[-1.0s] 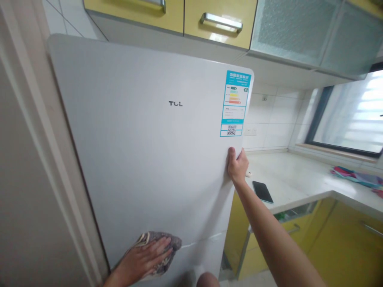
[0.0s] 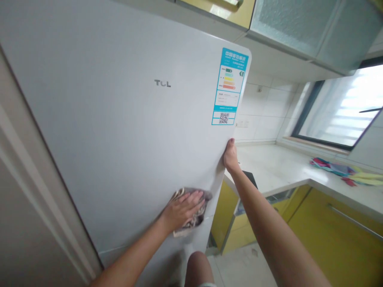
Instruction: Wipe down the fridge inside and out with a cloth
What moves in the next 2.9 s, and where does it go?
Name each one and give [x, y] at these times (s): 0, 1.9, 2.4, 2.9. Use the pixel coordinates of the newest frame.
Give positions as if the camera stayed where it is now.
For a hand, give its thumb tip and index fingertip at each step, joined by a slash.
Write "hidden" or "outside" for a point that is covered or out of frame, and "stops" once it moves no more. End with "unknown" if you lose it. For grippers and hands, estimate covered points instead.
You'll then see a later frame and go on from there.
gray-brown patterned cloth: [191, 209] [124, 251] outside outside
left hand: [194, 213]/[204, 199] [131, 255]/[107, 247] unknown
right hand: [233, 139]/[222, 136] [227, 153]/[227, 150] [171, 278]/[171, 254] [199, 259]/[190, 264]

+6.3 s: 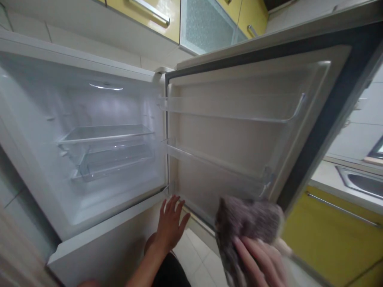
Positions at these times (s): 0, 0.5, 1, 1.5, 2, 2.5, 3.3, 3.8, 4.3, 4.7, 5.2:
gray-brown patterned cloth: [247, 231] [203, 209] [219, 223] [184, 203] [208, 209] [191, 195] [190, 166] [192, 166] [237, 174] [222, 171] [200, 164]
white upper fridge door: [236, 143] [234, 142] [234, 143] [236, 143] [238, 138] [232, 134] [234, 135] [231, 135] [227, 136] [221, 135] [222, 135]
left hand: [187, 215]/[187, 205] [174, 177]/[168, 165] [171, 176]/[169, 163] [172, 175]/[168, 162] [178, 150]/[171, 136] [179, 151]/[175, 136] stops
right hand: [234, 255]/[227, 235] [191, 200]/[194, 204] [203, 210]/[212, 217] [174, 194]/[175, 199] [203, 211]/[198, 205] [183, 193]/[183, 195] [184, 179]/[178, 178] [189, 169]/[184, 159] [233, 178]/[231, 166] [227, 180]/[219, 169] [196, 170]/[188, 164]

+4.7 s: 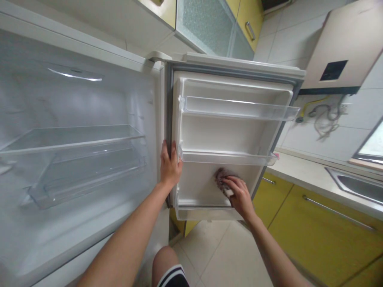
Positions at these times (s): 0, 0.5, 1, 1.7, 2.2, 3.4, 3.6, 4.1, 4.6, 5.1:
gray-brown patterned cloth: [226, 182] [201, 174] [213, 190] [187, 203] [223, 230] [205, 225] [236, 228] [190, 218] [178, 222] [205, 232]
white upper fridge door: [226, 141] [228, 141] [233, 143] [239, 141] [243, 143] [239, 140] [236, 141] [240, 143] [240, 143] [242, 145]
left hand: [178, 159]/[174, 143] [177, 160]/[174, 143] [176, 162]/[171, 144] [181, 229]/[167, 225] [174, 216]/[171, 202] [180, 222]/[178, 208] [179, 221]/[176, 206] [168, 221]/[173, 200] [175, 223]/[162, 202] [177, 224]/[180, 215]
right hand: [232, 192]/[223, 179] [197, 182]/[186, 176] [214, 200]/[201, 193] [193, 204]/[184, 195] [221, 232]/[223, 234] [207, 228]/[198, 226] [251, 235]/[238, 234] [189, 237]/[176, 216] [183, 224]/[181, 218] unknown

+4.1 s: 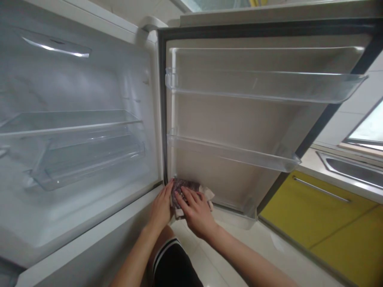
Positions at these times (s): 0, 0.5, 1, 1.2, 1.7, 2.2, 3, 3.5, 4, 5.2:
gray-brown patterned cloth: [190, 195] [179, 199] [204, 207] [215, 210] [242, 220] [299, 223] [189, 219] [229, 215] [175, 201] [255, 221]
white upper fridge door: [239, 126] [239, 127] [241, 129] [240, 127] [234, 122] [233, 120] [232, 120] [233, 119] [236, 119] [232, 120]
left hand: [170, 199]/[174, 180] [177, 201]/[164, 183] [178, 201]/[181, 194] [188, 208]/[190, 198] [194, 209]/[190, 203] [198, 206]/[192, 202] [210, 200]/[197, 203] [212, 199]/[199, 200] [213, 198]/[198, 199] [210, 201]/[197, 204]
right hand: [189, 211]/[177, 194] [184, 201]/[182, 196] unknown

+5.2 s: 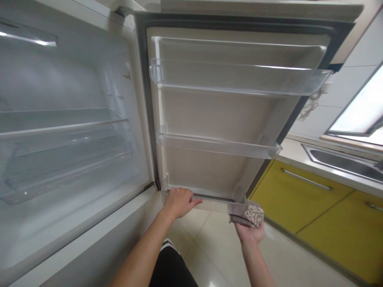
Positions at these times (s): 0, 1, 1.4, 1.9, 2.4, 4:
gray-brown patterned cloth: [247, 214] [317, 219] [248, 196] [256, 188] [256, 185] [178, 182]
white upper fridge door: [223, 116] [222, 117] [218, 120] [215, 123] [215, 123] [225, 137]
left hand: [202, 200]/[190, 204] [198, 206]/[186, 209] [198, 204]/[187, 207] [199, 202]/[188, 206] [200, 201]/[189, 205] [193, 212]/[185, 208]
right hand: [258, 217]/[253, 207] [288, 221]/[298, 213] [236, 205]/[235, 201] [245, 194]/[246, 192] [247, 186]/[259, 183] [175, 197]/[172, 198]

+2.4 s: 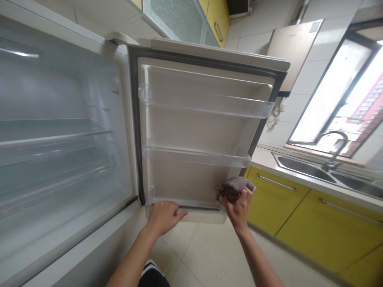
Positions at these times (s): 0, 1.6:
gray-brown patterned cloth: [235, 190] [164, 194]
white upper fridge door: [199, 136] [207, 148]
left hand: [186, 211]/[175, 217] [179, 223]/[171, 221]
right hand: [228, 192]/[237, 188] [161, 210]/[157, 211]

